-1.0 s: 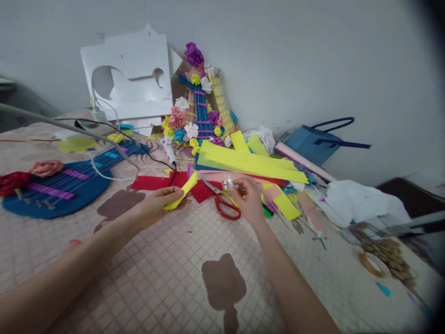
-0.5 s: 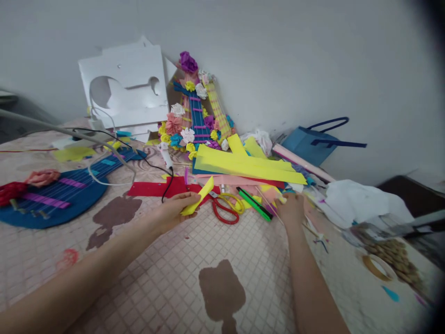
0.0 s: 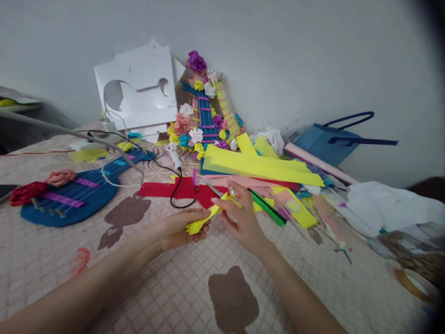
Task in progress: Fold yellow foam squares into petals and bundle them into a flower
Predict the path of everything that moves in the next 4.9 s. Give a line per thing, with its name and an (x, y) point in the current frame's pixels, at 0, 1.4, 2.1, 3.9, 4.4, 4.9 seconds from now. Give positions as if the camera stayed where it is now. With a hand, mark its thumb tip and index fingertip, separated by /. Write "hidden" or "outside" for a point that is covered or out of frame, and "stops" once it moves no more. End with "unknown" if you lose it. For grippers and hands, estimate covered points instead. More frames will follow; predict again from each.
folded yellow foam petal bundle: (207, 216) (219, 230) (216, 226) (204, 213) (206, 217) (207, 216)
right hand: (223, 215)/(214, 202) (219, 231)/(214, 212) (223, 220)/(221, 212) (211, 217)/(213, 199) (216, 217)/(213, 210) (215, 227)/(211, 209)

